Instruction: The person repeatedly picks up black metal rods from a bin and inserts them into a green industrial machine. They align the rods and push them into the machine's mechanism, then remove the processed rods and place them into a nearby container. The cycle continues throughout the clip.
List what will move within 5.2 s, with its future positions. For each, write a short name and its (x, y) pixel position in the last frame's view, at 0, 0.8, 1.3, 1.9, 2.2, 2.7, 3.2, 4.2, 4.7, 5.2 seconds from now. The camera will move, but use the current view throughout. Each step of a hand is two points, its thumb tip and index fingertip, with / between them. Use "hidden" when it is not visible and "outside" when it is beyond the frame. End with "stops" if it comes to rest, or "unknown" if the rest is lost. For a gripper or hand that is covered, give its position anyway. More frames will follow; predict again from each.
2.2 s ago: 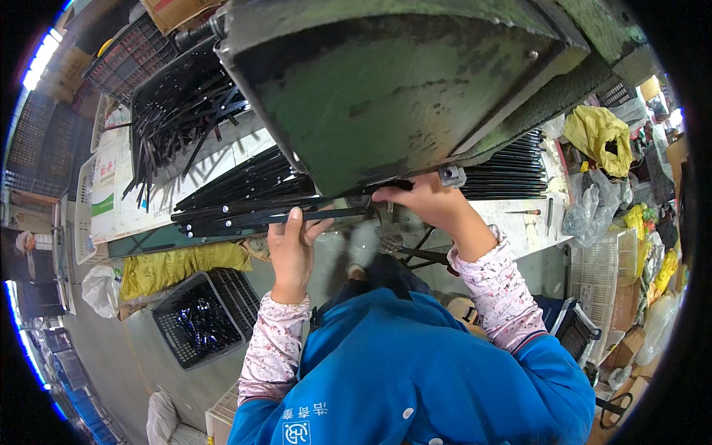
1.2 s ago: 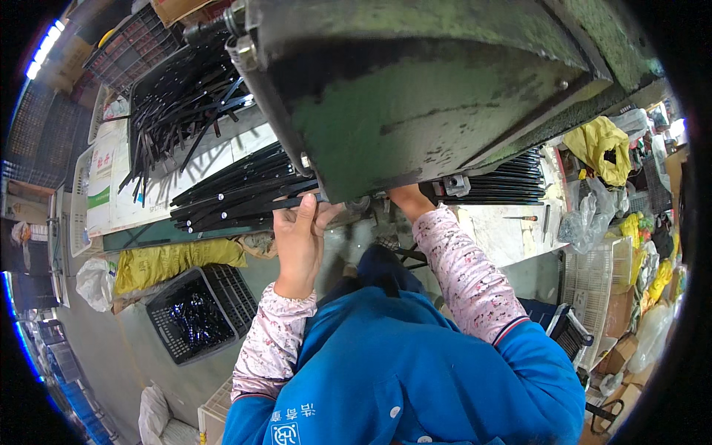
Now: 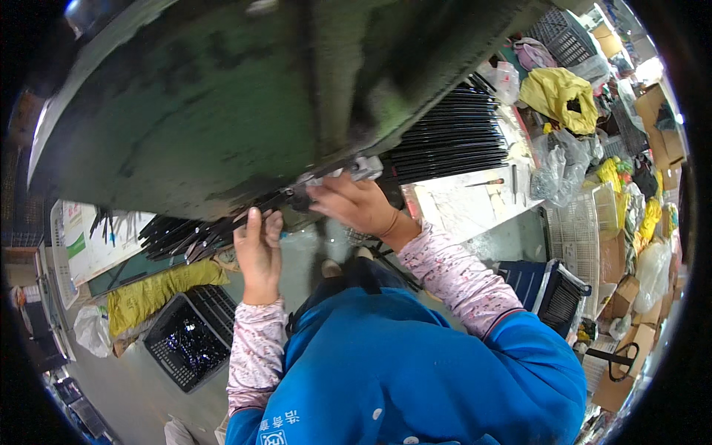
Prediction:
black riveted metal strip linkage: (247, 222) (238, 221) (210, 234) (244, 246) (269, 278) (253, 207) (240, 202) (229, 207) (238, 209) (240, 197)
black metal rod: hidden (349, 204) (273, 198) (275, 241) (293, 259) (274, 222) (262, 222) (231, 215) (238, 219) (239, 206)
left hand: (252, 212)/(257, 209) (278, 242)/(276, 228) (257, 217)/(254, 200) (249, 224)/(254, 234) (280, 285)/(284, 266) (242, 175)/(247, 167) (244, 184)/(244, 182) (250, 192)/(243, 192) (252, 199)/(243, 195) (254, 191)/(243, 185)
right hand: (332, 201)/(321, 187) (338, 218)/(336, 186) (312, 190)/(306, 174) (339, 163)/(337, 150) (327, 156)/(328, 146) (335, 152)/(335, 143) (317, 180)/(308, 170) (330, 193)/(333, 184) (337, 192)/(328, 174) (332, 185)/(336, 174)

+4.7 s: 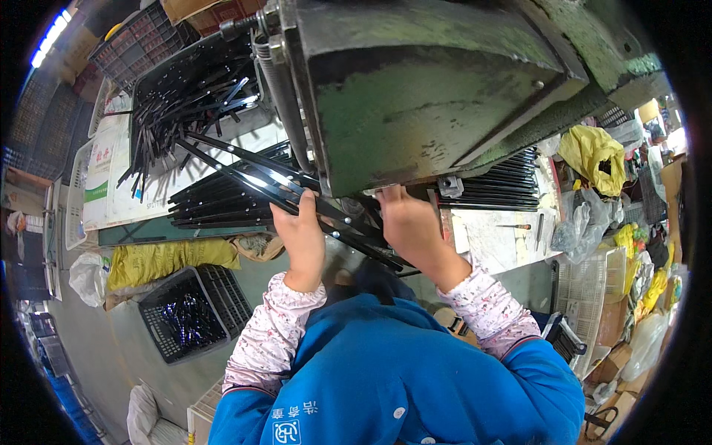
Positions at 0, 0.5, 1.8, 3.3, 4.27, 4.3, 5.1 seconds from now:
black riveted metal strip linkage: (291, 198) (296, 187) (311, 187) hidden hidden hidden hidden
black metal rod: (289, 207) (292, 195) (309, 193) hidden hidden hidden hidden
black riveted metal strip linkage: hidden hidden hidden (302, 180) (356, 227) (359, 228) (390, 247)
left hand: (309, 191)/(299, 185) (312, 184)/(300, 176) (318, 176)/(326, 178) (290, 145)/(279, 146) (327, 188)/(325, 192) (324, 192)/(321, 198) (353, 217)/(348, 207)
right hand: (390, 203)/(385, 185) (388, 196)/(393, 186) (395, 188)/(398, 184) (407, 199)/(408, 196) (358, 201)/(357, 175) (363, 202)/(360, 177) (389, 219)/(379, 202)

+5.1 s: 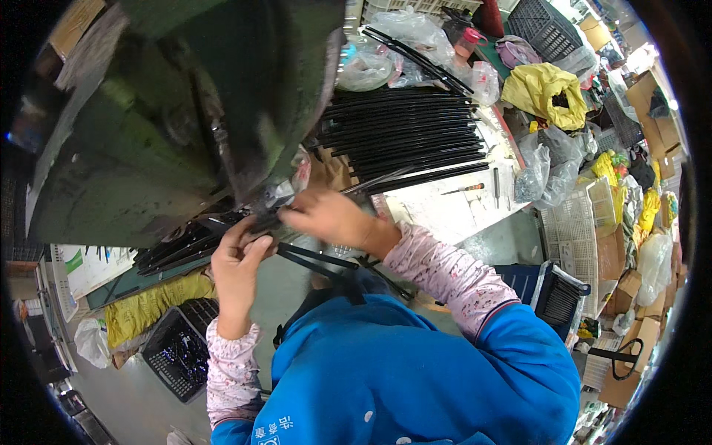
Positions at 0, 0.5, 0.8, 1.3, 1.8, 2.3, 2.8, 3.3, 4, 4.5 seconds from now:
black riveted metal strip linkage: (306, 254) (287, 245) (285, 239) (277, 221) (188, 248) (195, 236) (195, 237) (196, 240) (202, 235) (210, 239)
black metal rod: (339, 195) (288, 194) (284, 197) (311, 211) (196, 236) (211, 225) (214, 223) (221, 218) (222, 213) hidden
left hand: (258, 234)/(255, 224) (270, 253)/(274, 263) (312, 243)/(320, 240) (319, 221)/(334, 223) (213, 237)/(224, 231) (200, 231)/(209, 222) (202, 230)/(211, 222) (211, 230)/(215, 225) (222, 218)/(221, 208) (227, 224)/(226, 215)
right hand: (306, 223)/(290, 210) (280, 212)/(273, 196) (272, 212)/(275, 200) (289, 214)/(294, 203) (315, 187)/(310, 171) (277, 204)/(271, 182) (276, 221)/(272, 204) (301, 187)/(298, 178) (306, 171)/(304, 163) (264, 214)/(256, 203)

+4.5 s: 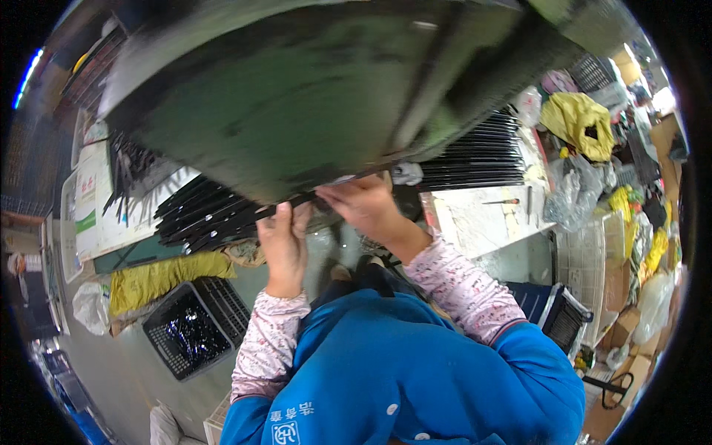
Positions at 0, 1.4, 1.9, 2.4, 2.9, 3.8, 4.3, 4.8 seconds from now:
black riveted metal strip linkage: (261, 217) (253, 222) (258, 212) (278, 270) (271, 189) (265, 212) (264, 218) (282, 195)
black metal rod: hidden (297, 205) (307, 195) (302, 255) (272, 200) (266, 226) (265, 231) (283, 206)
left hand: (282, 203)/(279, 194) (308, 238)/(305, 236) (285, 202)/(279, 186) (296, 262)/(308, 254) (258, 163)/(262, 157) (276, 209)/(265, 199) (277, 208)/(272, 201) (271, 186)/(282, 186)
right hand: (326, 197)/(321, 185) (353, 195)/(349, 179) (356, 178)/(354, 161) (345, 165)/(346, 152) (352, 177)/(348, 156) (338, 192)/(328, 177) (361, 200)/(359, 186) (357, 170)/(355, 161)

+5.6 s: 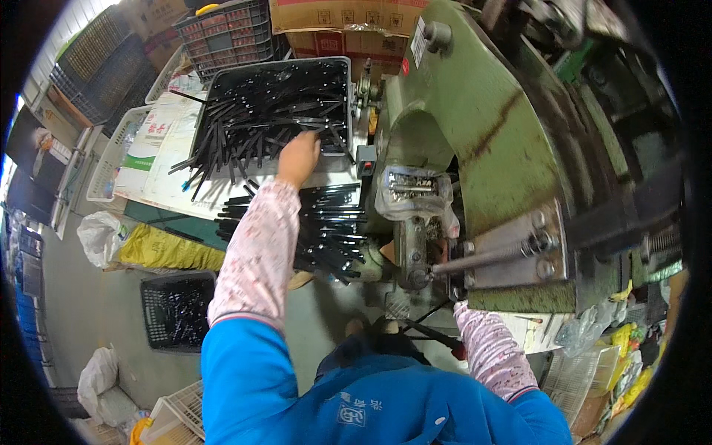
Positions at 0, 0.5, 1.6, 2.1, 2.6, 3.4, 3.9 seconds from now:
black riveted metal strip linkage: (298, 128) (306, 121) (419, 293) (361, 297) (344, 308) (407, 312) (415, 322)
black metal rod: hidden hidden hidden (510, 295) (510, 299) (487, 299) (461, 278)
left hand: (310, 150)/(306, 144) (327, 143)/(326, 130) (395, 237)/(397, 237) (319, 256)/(331, 238) (341, 278)/(347, 280) (374, 302)/(381, 291) (441, 338)/(434, 347)
right hand: (434, 252)/(435, 252) (435, 257)/(440, 250) (425, 273)/(425, 268) (488, 290)/(490, 284) (479, 291)/(477, 285) (440, 313)/(440, 305) (444, 281)/(449, 276)

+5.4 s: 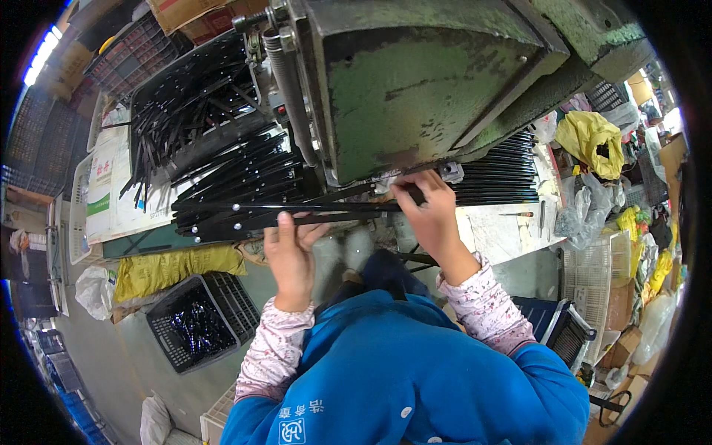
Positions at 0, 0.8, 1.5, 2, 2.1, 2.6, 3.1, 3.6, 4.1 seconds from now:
black metal rod: (306, 207) (299, 207) (296, 198) (307, 201) (304, 198) (294, 192) hidden hidden hidden
left hand: (285, 215)/(297, 214) (275, 216)/(285, 211) (275, 218)/(282, 209) (308, 215)/(307, 203) (310, 211)/(310, 201) (305, 197)/(302, 185) (308, 203)/(311, 203) (306, 216)/(313, 212) (395, 240)/(390, 228)
right hand: (395, 192)/(399, 184) (372, 189)/(372, 172) (378, 197)/(377, 182) (397, 171)/(394, 161) (386, 176)/(383, 166) (377, 170)/(375, 161) (367, 184)/(364, 183) (412, 200)/(412, 187) (404, 225)/(403, 221)

